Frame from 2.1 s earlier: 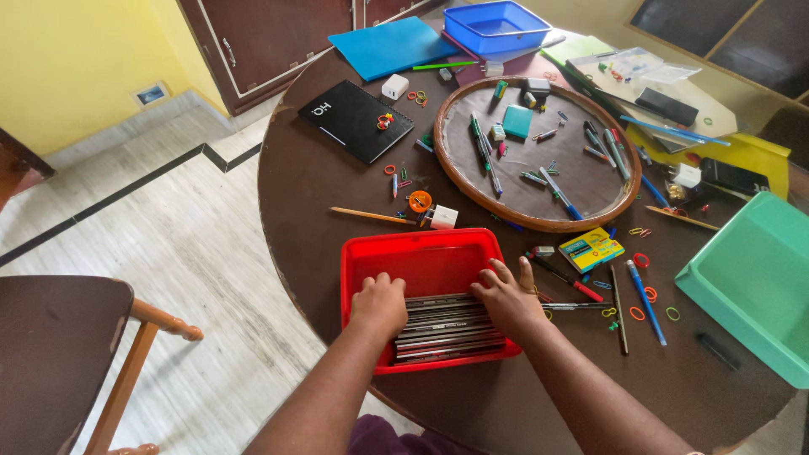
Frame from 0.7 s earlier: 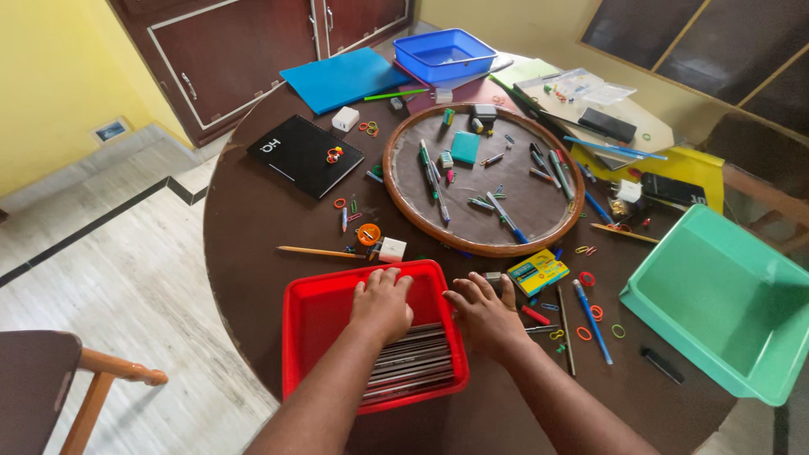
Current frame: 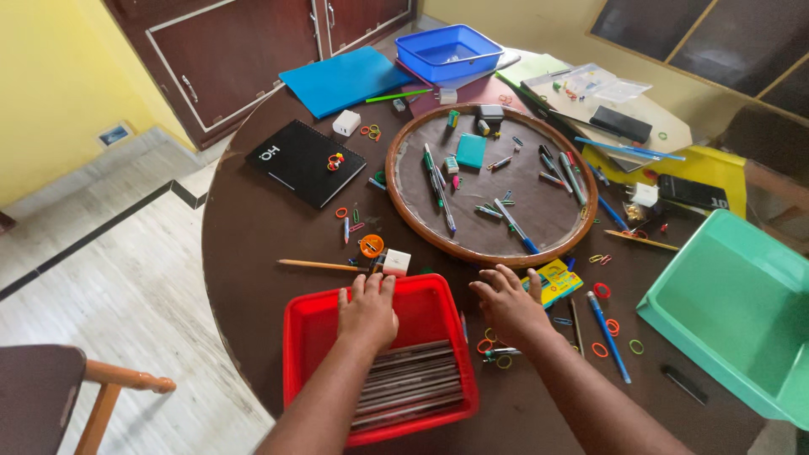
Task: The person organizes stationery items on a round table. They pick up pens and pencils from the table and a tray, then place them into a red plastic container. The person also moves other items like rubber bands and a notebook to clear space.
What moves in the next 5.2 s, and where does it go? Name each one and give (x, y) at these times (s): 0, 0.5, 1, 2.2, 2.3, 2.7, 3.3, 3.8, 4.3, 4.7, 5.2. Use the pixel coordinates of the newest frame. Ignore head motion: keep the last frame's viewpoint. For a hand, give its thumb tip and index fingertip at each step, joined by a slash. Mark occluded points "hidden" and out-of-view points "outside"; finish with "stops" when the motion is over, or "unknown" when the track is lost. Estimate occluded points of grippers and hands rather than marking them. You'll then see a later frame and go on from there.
red plastic container: (379, 358) (379, 358) (373, 348) (370, 355) (360, 356) (305, 375) (355, 371) (382, 359) (380, 328) stops
left hand: (390, 313)/(388, 275) (387, 286)/(394, 273) (394, 287)/(393, 271) (365, 291)/(376, 287) (357, 292)/(367, 287) (300, 310)/(313, 300) (338, 309)/(341, 302) (387, 291)/(377, 263) (427, 306)/(404, 245) (438, 302)/(421, 245) (462, 280)/(452, 230)
right hand: (484, 309)/(474, 284) (518, 249)/(521, 236) (526, 244)/(531, 235) (470, 243)/(463, 222) (476, 248)/(467, 228) (436, 313)/(427, 296) (473, 343)/(463, 328) (492, 331)/(480, 303) (534, 305)/(539, 257) (558, 305)/(562, 264) (560, 293)/(566, 262)

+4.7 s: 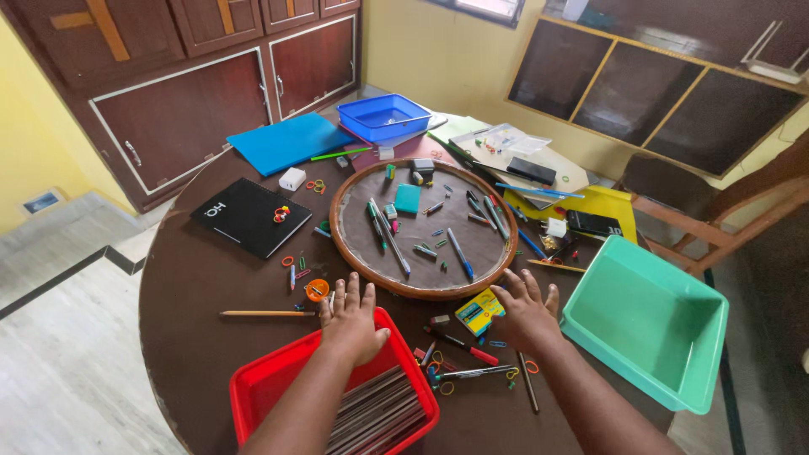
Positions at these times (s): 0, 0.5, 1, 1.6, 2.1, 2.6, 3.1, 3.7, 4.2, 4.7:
dark striped pencil: (498, 171) (498, 171) (498, 171) (498, 171) (498, 171) (504, 166) (510, 171) (481, 217) (391, 285) (343, 367)
left hand: (387, 332)/(368, 281) (409, 310)/(397, 265) (446, 295)/(431, 258) (455, 299)/(430, 270) (454, 312)/(423, 284) (424, 295)/(422, 288) (434, 289)/(430, 277) (470, 268)/(451, 256) (369, 316)/(372, 305) (318, 385)/(325, 375)
right hand: (495, 323)/(495, 285) (498, 313)/(500, 284) (523, 287)/(522, 261) (562, 225)/(560, 213) (549, 200)/(547, 184) (535, 182)/(527, 171) (534, 181)/(533, 181) (506, 247)/(505, 243) (370, 335)/(365, 327) (394, 347)/(392, 335)

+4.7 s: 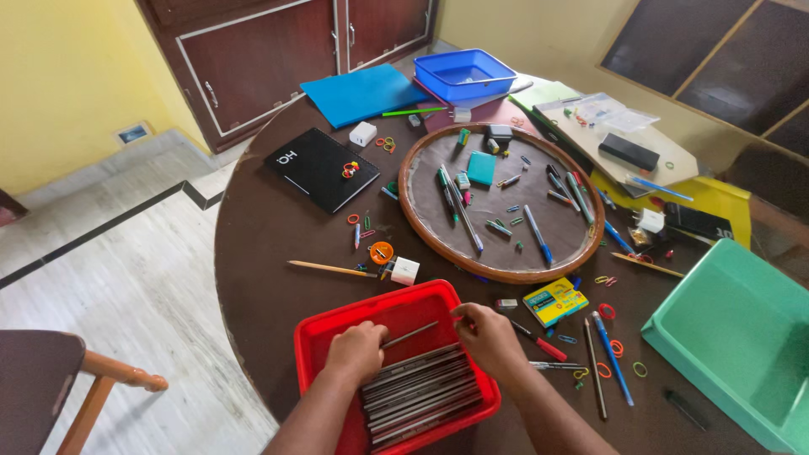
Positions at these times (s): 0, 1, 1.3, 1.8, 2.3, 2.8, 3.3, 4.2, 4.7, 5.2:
dark striped pencil: (404, 336) (424, 351) (426, 353) (406, 358) (406, 358) (406, 358) hidden hidden hidden hidden
left hand: (378, 348)/(385, 340) (398, 363)/(410, 351) (402, 362)/(412, 353) (351, 336)/(341, 350) (352, 339)/(345, 355) (353, 350)/(356, 371) (354, 352)/(359, 375) (355, 357)/(362, 380) (365, 383)/(355, 365) (371, 382)/(350, 357)
right hand: (459, 325)/(456, 312) (483, 333)/(483, 324) (481, 331)/(480, 322) (472, 326)/(471, 316) (473, 324)/(471, 315) (437, 355)/(420, 339) (441, 360)/(421, 347) (438, 362)/(425, 346) (436, 359)/(427, 351) (431, 361)/(425, 353)

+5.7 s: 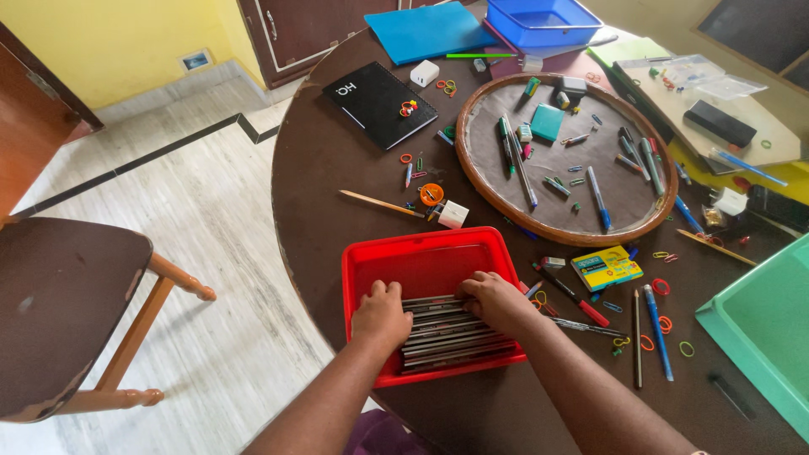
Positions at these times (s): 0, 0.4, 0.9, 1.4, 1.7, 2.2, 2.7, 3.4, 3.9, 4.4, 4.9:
left hand: (410, 315)/(393, 287) (403, 310)/(394, 292) (395, 307)/(402, 293) (398, 308)/(408, 295) (402, 312)/(415, 297) (401, 308)/(413, 289) (420, 298)/(424, 271) (398, 268)/(386, 210) (336, 239)/(325, 182) (266, 183)/(269, 136) (289, 160)/(297, 124)
right hand: (466, 309)/(459, 297) (471, 297)/(460, 291) (473, 298)/(463, 291) (480, 297)/(462, 288) (483, 300)/(464, 289) (484, 297)/(464, 282) (473, 296)/(461, 278) (496, 283)/(499, 238) (446, 259)/(459, 214) (371, 214)/(384, 183) (363, 203)/(365, 196)

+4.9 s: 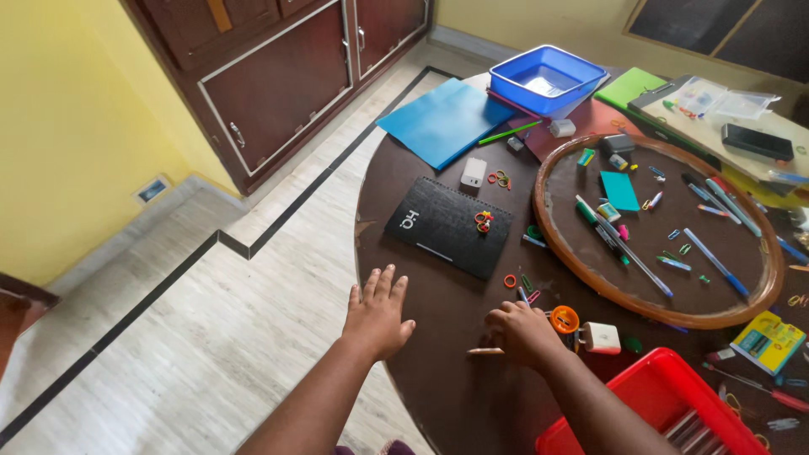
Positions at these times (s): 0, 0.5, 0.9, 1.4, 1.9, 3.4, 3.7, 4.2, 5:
tan wooden pencil: (512, 350) (512, 350) (512, 350) (512, 350) (512, 350) (675, 393) outside (655, 445) (640, 441)
white push pin: hidden (486, 225) (486, 225) (487, 224) (489, 223) (503, 240) stops
left hand: (413, 324)/(401, 276) (445, 261)/(448, 227) (460, 223)/(473, 194) (461, 220)/(480, 199) (466, 216)/(480, 207) (626, 360)/(620, 356) (653, 413)/(652, 403) (634, 452)/(642, 439) (660, 417)/(656, 409)
right hand: (493, 336)/(490, 325) (496, 265)/(494, 258) (482, 220)/(493, 201) (480, 215)/(485, 210) (486, 229)/(487, 222) (688, 428)/(691, 416) outside outside (676, 421)/(685, 416)

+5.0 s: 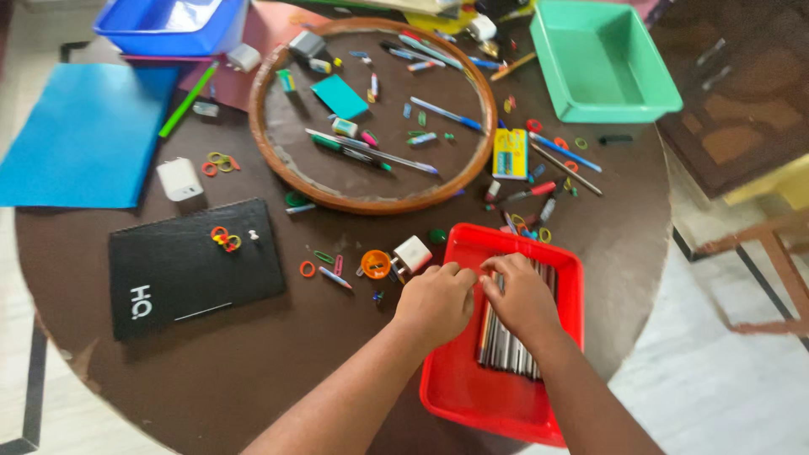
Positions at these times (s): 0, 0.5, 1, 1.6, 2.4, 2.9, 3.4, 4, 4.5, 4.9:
bright green pencil: (188, 100) (188, 100) (188, 100) (188, 100) (207, 100) (202, 111) (324, 264) (384, 304) (497, 290) (522, 302)
left hand: (471, 291)/(466, 285) (251, 261)/(249, 233) (139, 212)/(140, 186) (149, 149)/(153, 136) (184, 139)/(180, 124) (157, 132)/(161, 135) (260, 235)/(267, 231) (365, 241)/(374, 246) (445, 285)/(454, 266) (479, 316)/(502, 295)
right hand: (483, 279)/(486, 268) (289, 249)/(287, 231) (185, 222)/(192, 202) (222, 189)/(224, 181) (195, 202)/(203, 193) (203, 212)/(210, 203) (299, 325)/(310, 312) (379, 349)/(389, 334) (476, 314)/(488, 319) (510, 316)/(521, 308)

